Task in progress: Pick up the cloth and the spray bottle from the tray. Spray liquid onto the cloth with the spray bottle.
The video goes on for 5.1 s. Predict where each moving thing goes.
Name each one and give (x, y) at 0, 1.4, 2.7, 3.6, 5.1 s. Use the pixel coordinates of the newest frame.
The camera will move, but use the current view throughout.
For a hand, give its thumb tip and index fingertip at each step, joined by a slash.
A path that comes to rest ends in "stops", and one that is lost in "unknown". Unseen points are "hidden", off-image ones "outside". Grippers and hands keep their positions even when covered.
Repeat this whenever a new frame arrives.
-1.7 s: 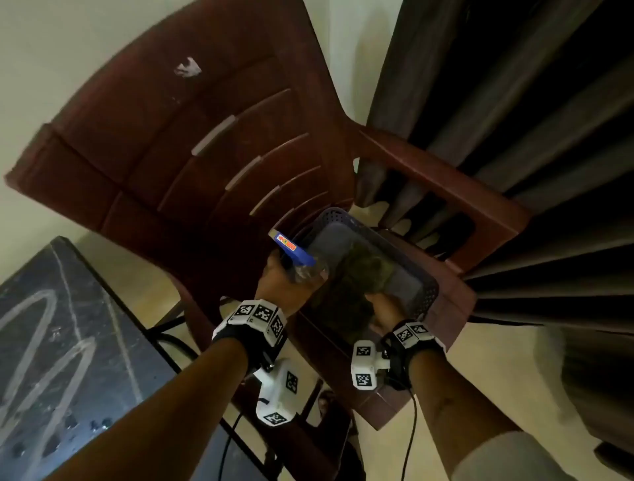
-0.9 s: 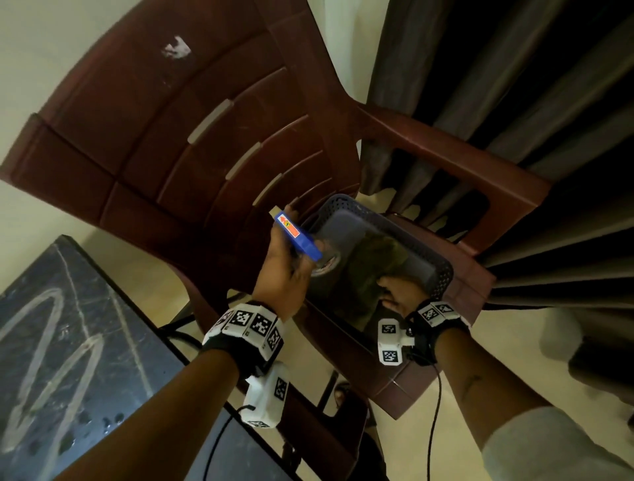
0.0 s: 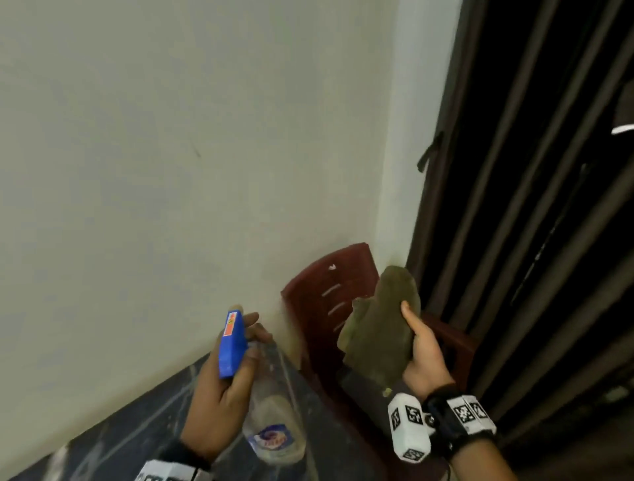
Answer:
clear spray bottle with blue trigger head: (260, 397) hidden outside outside outside
olive green cloth: (379, 329) outside outside outside outside
right hand: (406, 301)/(380, 303) outside outside outside outside

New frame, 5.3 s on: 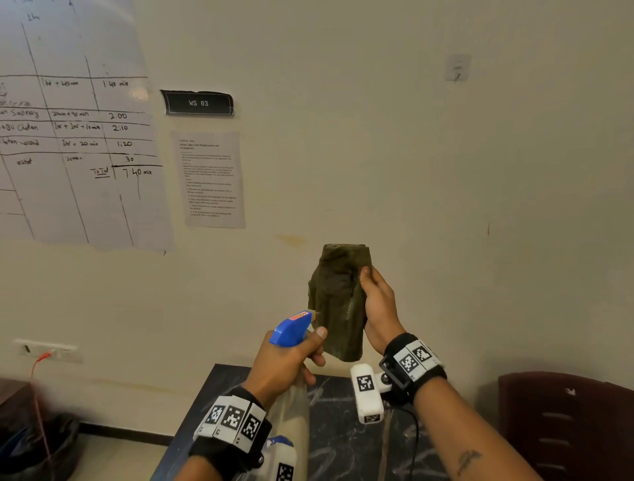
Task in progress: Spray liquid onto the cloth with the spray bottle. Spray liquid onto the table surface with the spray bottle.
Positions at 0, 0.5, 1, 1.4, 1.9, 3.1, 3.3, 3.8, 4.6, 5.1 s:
clear spray bottle with blue trigger head: (290, 395) (279, 403) (282, 408) (279, 408) (285, 400) outside outside outside outside outside
olive green cloth: (340, 300) (332, 300) (338, 299) (346, 307) (336, 328) (365, 408) (367, 410) (389, 431) outside outside
left hand: (322, 327)/(320, 347) (316, 338)/(313, 352) (321, 344)/(316, 360) (319, 344)/(315, 359) (326, 335)/(322, 350) (213, 423)/(206, 447) (215, 424)/(208, 448) (272, 421)/(265, 440) (364, 430)/(350, 456) (387, 432)/(376, 458)
right hand: (366, 268)/(352, 264) (363, 273)/(349, 269) (373, 280)/(357, 274) (382, 294)/(361, 289) (361, 314)/(345, 310) (392, 383)/(385, 371) (395, 387)/(388, 374) (418, 406)/(411, 391) (529, 477)/(516, 452) outside/(529, 476)

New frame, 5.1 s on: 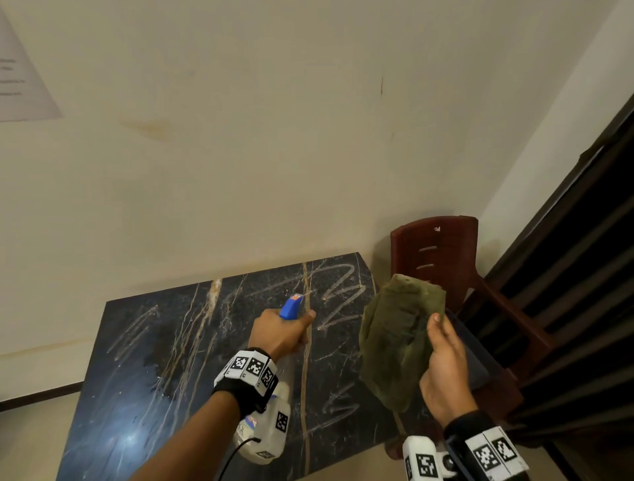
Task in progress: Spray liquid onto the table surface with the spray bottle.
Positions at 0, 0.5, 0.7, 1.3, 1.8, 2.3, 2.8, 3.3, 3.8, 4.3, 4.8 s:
clear spray bottle with blue trigger head: (279, 369) (300, 377) (302, 390) (275, 462) outside outside outside outside outside outside outside
olive green cloth: (399, 339) (433, 343) (446, 350) (461, 437) outside outside (360, 476) (309, 444) (260, 442) (252, 456) (232, 464)
left hand: (309, 308)/(303, 332) (338, 322)/(329, 339) (344, 337)/(330, 358) (335, 416)/(319, 430) (323, 452)/(302, 468) (264, 453)/(243, 477) (186, 460)/outside outside outside outside outside
right hand: (436, 316)/(424, 301) (473, 324)/(460, 306) (488, 331)/(474, 314) (523, 440)/(511, 407) outside/(526, 461) outside/(468, 449) (410, 468)/(405, 428) (349, 427)/(346, 396) (294, 417)/(291, 388) (287, 431)/(284, 401) (267, 436)/(262, 407)

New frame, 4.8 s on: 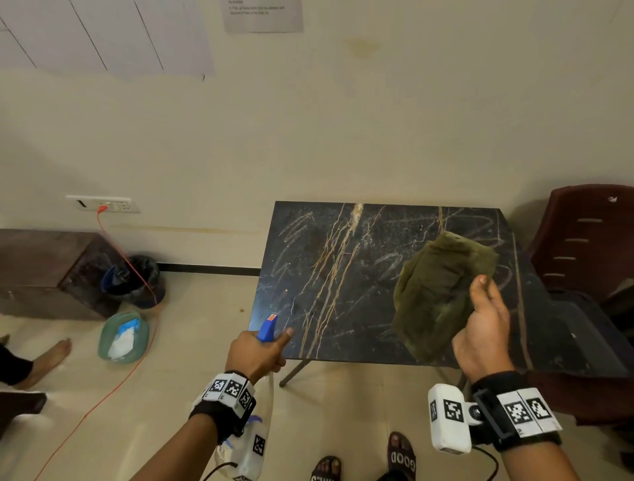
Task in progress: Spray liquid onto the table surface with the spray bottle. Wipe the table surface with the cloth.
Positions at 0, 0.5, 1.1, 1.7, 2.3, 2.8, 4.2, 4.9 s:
clear spray bottle with blue trigger head: (261, 387) (256, 379) (271, 368) (288, 372) (323, 340) (369, 299) (499, 285) (485, 285)
olive green cloth: (441, 295) (432, 294) (445, 298) (469, 309) (490, 323) (563, 326) (551, 324) (553, 328)
left hand: (290, 328)/(279, 349) (278, 316)/(273, 339) (298, 310)/(289, 333) (320, 322)/(310, 336) (358, 290)/(346, 305) (401, 251)/(394, 263) (525, 256)/(509, 268) (508, 260)/(497, 271)
right hand: (483, 277)/(473, 261) (471, 276)/(462, 261) (485, 281)/(477, 265) (516, 293)/(506, 276) (543, 309)/(532, 292) (613, 309)/(602, 299) (543, 311)/(556, 305) (528, 317)/(535, 303)

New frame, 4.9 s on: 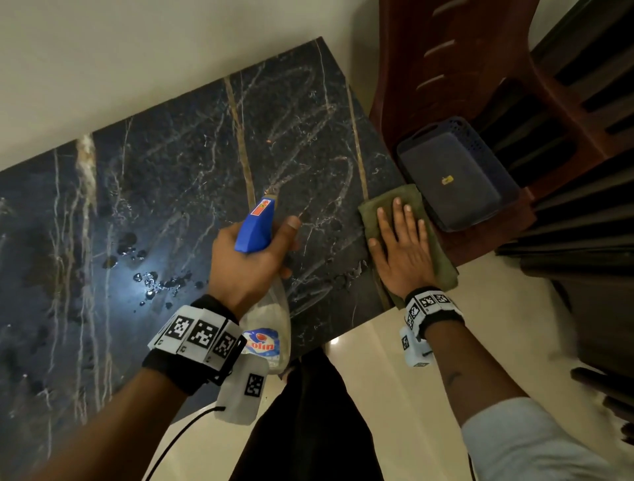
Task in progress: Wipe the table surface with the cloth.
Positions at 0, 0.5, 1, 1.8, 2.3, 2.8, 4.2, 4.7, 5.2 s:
clear spray bottle with blue trigger head: (263, 293) (261, 299) (263, 300) (256, 303) (241, 290) (268, 279) (265, 224) (253, 225) (238, 221)
olive green cloth: (406, 243) (339, 279) (418, 241) (403, 251) (386, 262) (382, 263) (393, 235) (374, 220) (364, 209)
left hand: (291, 218)/(286, 239) (289, 228)/(288, 245) (290, 231)/(291, 244) (283, 236)/(284, 249) (267, 218)/(269, 236) (286, 209)/(289, 224) (286, 164)/(288, 181) (274, 164)/(277, 181) (256, 163)/(259, 176)
right hand: (375, 240)/(383, 211) (305, 288)/(309, 256) (397, 232)/(402, 208) (381, 242)/(385, 216) (360, 257)/(366, 229) (358, 259)/(363, 230) (383, 239)/(373, 202) (364, 226)/(353, 191) (357, 214)/(344, 180)

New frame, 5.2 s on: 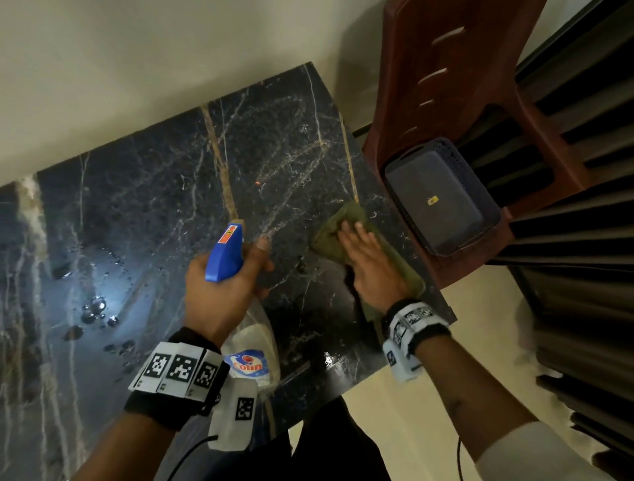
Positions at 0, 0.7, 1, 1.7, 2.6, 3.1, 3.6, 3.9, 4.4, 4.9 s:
clear spray bottle with blue trigger head: (243, 313) (236, 307) (237, 299) (242, 294) (209, 264) (210, 266) (207, 264) (204, 264) (203, 270) (203, 237)
olive green cloth: (367, 258) (375, 233) (350, 245) (374, 211) (345, 198) (339, 196) (331, 187) (314, 196) (327, 197) (332, 191)
left hand: (260, 240)/(262, 254) (252, 236)/(256, 251) (253, 229)/(257, 244) (254, 222)/(258, 238) (218, 184)/(225, 213) (221, 189)/(227, 218) (216, 191)/(222, 216) (212, 191)/(219, 212) (211, 196)/(217, 216) (207, 165)/(214, 185)
right hand: (358, 262)/(344, 227) (358, 229)/(359, 198) (343, 253)/(324, 219) (361, 206)/(363, 175) (338, 203)/(328, 166) (331, 197)/(324, 162) (324, 191)/(314, 155) (303, 205)/(291, 166) (313, 203)/(304, 164) (316, 196)/(304, 158)

